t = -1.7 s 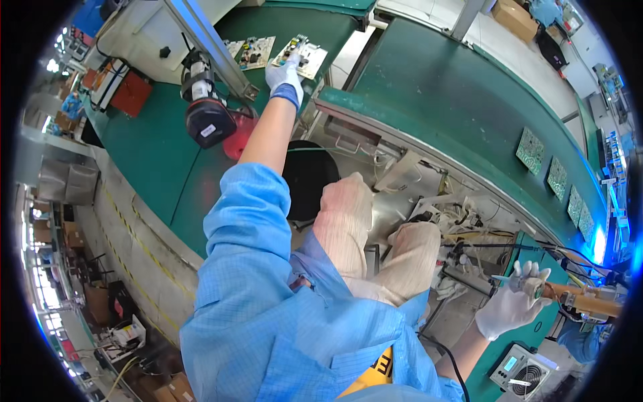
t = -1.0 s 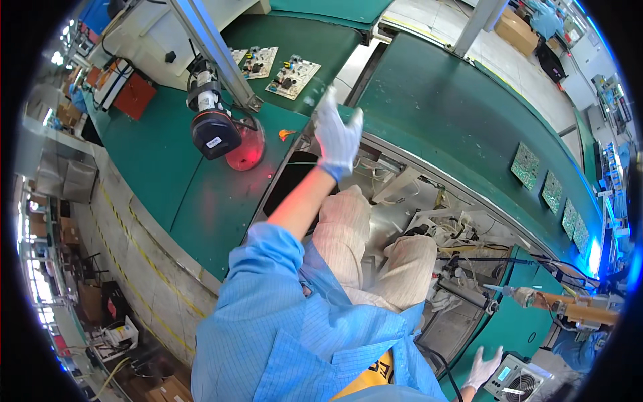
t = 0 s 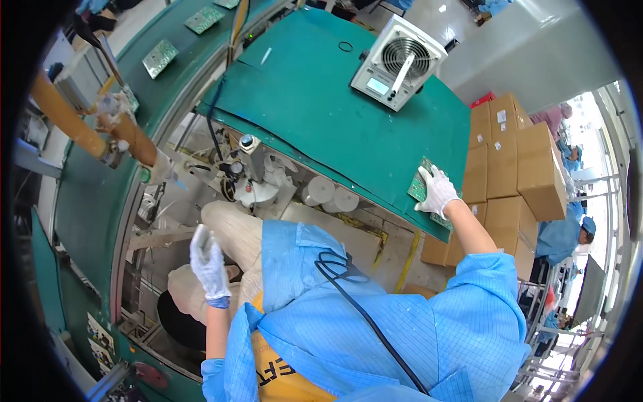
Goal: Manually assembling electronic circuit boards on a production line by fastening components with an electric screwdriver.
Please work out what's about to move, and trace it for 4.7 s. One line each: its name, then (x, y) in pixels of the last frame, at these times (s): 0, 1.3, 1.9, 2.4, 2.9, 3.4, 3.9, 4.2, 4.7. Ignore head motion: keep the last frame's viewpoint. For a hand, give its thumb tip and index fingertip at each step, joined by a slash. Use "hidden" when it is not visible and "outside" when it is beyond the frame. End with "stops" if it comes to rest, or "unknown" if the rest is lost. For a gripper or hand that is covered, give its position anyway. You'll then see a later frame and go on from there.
cream and green circuit board: (426, 187) (261, 264) (264, 260) (255, 251) (220, 242) (200, 269) (202, 323) (212, 327) (172, 382)
white benchtop ionizer fan: (399, 63) (399, 63) (397, 63) (398, 61) (386, 72) stops
left hand: (215, 240)/(202, 227) (262, 270)/(229, 224) (257, 259)/(249, 230) (245, 250)/(245, 234) (199, 246)/(212, 224) (185, 295)/(179, 268) (210, 329)/(188, 303) (226, 336)/(206, 315) (180, 392)/(167, 384)
right hand: (419, 208)/(424, 169) (253, 132)/(249, 86) (408, 59)/(425, 34) (407, 61)/(423, 27) (300, 113)/(299, 99) (211, 245)/(199, 233) (207, 298)/(189, 290) (183, 285)/(169, 269) (161, 160)/(141, 142)

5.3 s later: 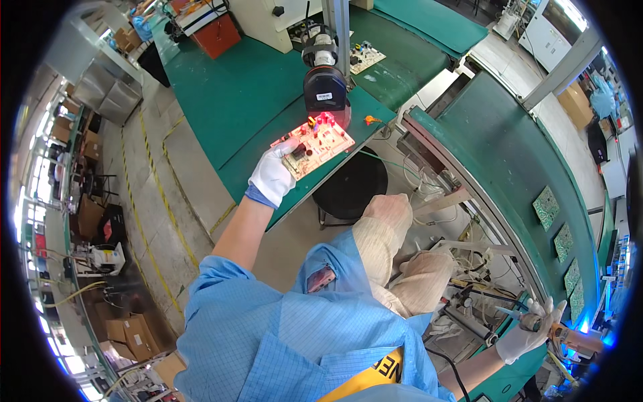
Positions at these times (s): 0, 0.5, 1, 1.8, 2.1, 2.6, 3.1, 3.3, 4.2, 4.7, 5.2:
cream and green circuit board: (312, 146) (315, 138) (424, 256) (443, 312) (443, 311) (440, 308) (439, 309) (439, 306) (440, 299) (439, 294) (444, 249)
hanging orange dispensing tool with blue tip: (566, 336) (558, 330) (549, 335) (541, 334) (545, 331) (545, 329) (546, 328) (546, 330) (547, 328) (545, 328) (550, 323)
left hand: (295, 140)/(303, 132) (290, 128)/(296, 127) (415, 258)/(432, 241) (450, 313)/(461, 298) (449, 313)/(460, 298) (445, 301)/(450, 298) (445, 299)/(450, 299) (447, 295)/(450, 297) (447, 284)/(451, 288) (445, 278)/(450, 282) (442, 239)/(450, 234)
right hand: (553, 318)/(560, 303) (548, 312)/(553, 292) (536, 313)/(542, 292) (523, 316)/(526, 299) (532, 326)/(530, 301) (531, 323)/(532, 300) (533, 326)/(533, 303) (536, 333)/(533, 309) (534, 341)/(532, 311) (530, 333)/(531, 310) (541, 339)/(541, 313)

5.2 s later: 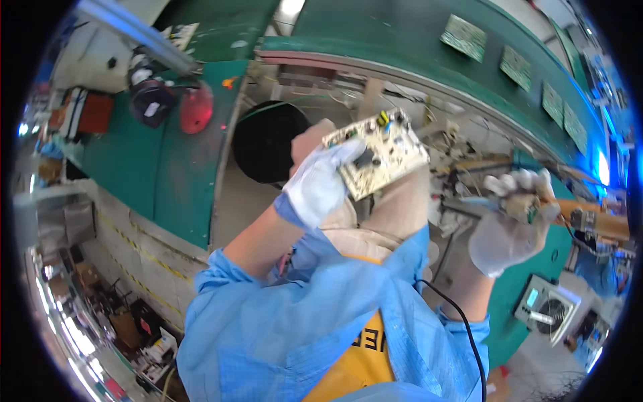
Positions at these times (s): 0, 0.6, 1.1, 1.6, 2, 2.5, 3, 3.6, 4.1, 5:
cream and green circuit board: (376, 154) (228, 23) (194, 28) (198, 32) stops
cream and green circuit board: hidden hidden (451, 361) (441, 370) (478, 365) (430, 199) (331, 153) (221, 148) (218, 146) (208, 132)
hanging orange dispensing tool with blue tip: (559, 210) (585, 217) (586, 207) (586, 207) (586, 207) (586, 207) (586, 207) (586, 207) (595, 213) (596, 221)
left hand: (354, 146)/(366, 135) (220, 22)/(217, 28) (163, 43)/(162, 34) (256, 3)/(231, 9) (418, 137)/(419, 117) (386, 225)/(416, 227) (294, 178)/(312, 138) (196, 166)/(199, 150) (191, 163)/(195, 149) (173, 150)/(179, 136)
right hand: (559, 213)/(542, 175) (544, 236)/(547, 216) (509, 285)/(521, 286) (453, 358)/(451, 376) (480, 355)/(484, 357) (443, 237)/(420, 180) (368, 203)/(396, 129) (555, 205)/(570, 194) (569, 193)/(565, 166) (567, 189)/(560, 156)

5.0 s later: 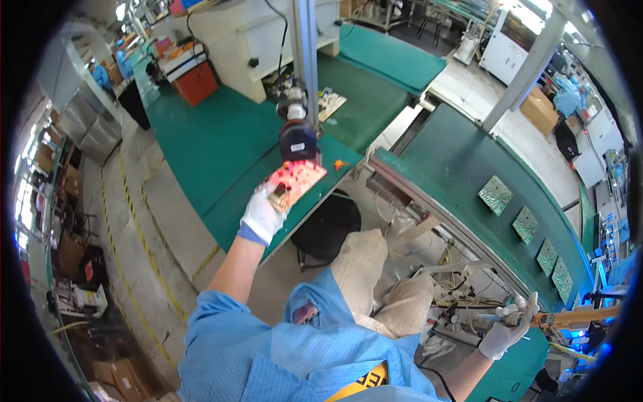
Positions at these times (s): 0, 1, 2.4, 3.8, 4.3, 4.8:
cream and green circuit board: (294, 183) (439, 321) (431, 322) (433, 307) (434, 307) (425, 200)
hanging orange dispensing tool with blue tip: (550, 321) (530, 314) (528, 309) (526, 313) (528, 313) (543, 320)
left hand: (275, 178)/(284, 171) (427, 321)/(434, 316) (415, 327)/(424, 312) (420, 294)/(428, 296) (423, 294)/(430, 297) (417, 200)/(424, 193)
right hand: (536, 311)/(537, 292) (516, 313)/(512, 293) (521, 313)/(513, 293) (520, 321)/(516, 300) (526, 326)/(517, 302) (532, 327)/(524, 315)

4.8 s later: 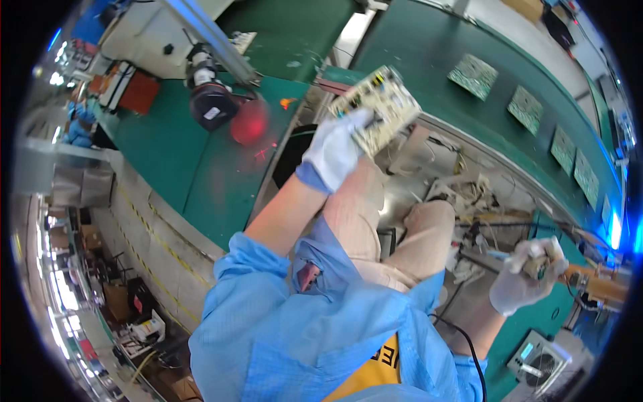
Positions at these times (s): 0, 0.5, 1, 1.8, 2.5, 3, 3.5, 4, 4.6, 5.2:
cream and green circuit board: (375, 111) (267, 46) (251, 49) stops
cream and green circuit board: (473, 76) (473, 76) (473, 76) (417, 117) (264, 162) (256, 151) (250, 147) (246, 151) (406, 230) (435, 267)
hanging orange dispensing tool with blue tip: (575, 275) (576, 280) (582, 269) (577, 276) (584, 252) (586, 255) (585, 262) (581, 265) (566, 272) (555, 278)
left hand: (367, 114)/(377, 102) (264, 43)/(255, 50) (417, 59)/(393, 23) (402, 110)/(415, 103) (243, 178)/(244, 153) (231, 163)/(238, 148) (217, 158)/(225, 150) (207, 161)/(217, 158) (396, 245)/(415, 224) (439, 283)/(459, 248)
right hand: (562, 267)/(551, 249) (563, 271)/(551, 246) (568, 260)/(554, 239) (564, 265)/(551, 248) (572, 238)/(556, 217) (572, 242)/(555, 218) (570, 249)/(553, 231) (569, 253)/(552, 232) (560, 264)/(541, 235) (537, 268)/(524, 240)

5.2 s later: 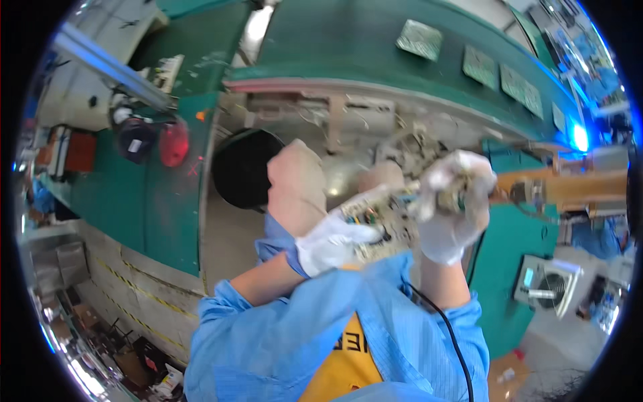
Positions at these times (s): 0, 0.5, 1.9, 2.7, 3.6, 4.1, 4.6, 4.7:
cream and green circuit board: (384, 223) (397, 221) (390, 231) (391, 231) (386, 230) stops
hanging orange dispensing tool with blue tip: (507, 188) (516, 187) (513, 197) (517, 201) (517, 196) (523, 197) stops
left hand: (380, 232)/(397, 195) (391, 226)/(404, 195) (385, 237)/(397, 228) (383, 241)/(391, 237) (369, 238)/(379, 232) (364, 233)/(372, 218) (361, 225)/(377, 212) (361, 227)/(375, 214)
right hand: (477, 182)/(453, 160) (498, 182)/(468, 162) (504, 190)/(463, 165) (514, 196)/(473, 171) (512, 190)/(475, 161) (518, 196)/(484, 169) (516, 196)/(482, 163) (519, 197)/(484, 162)

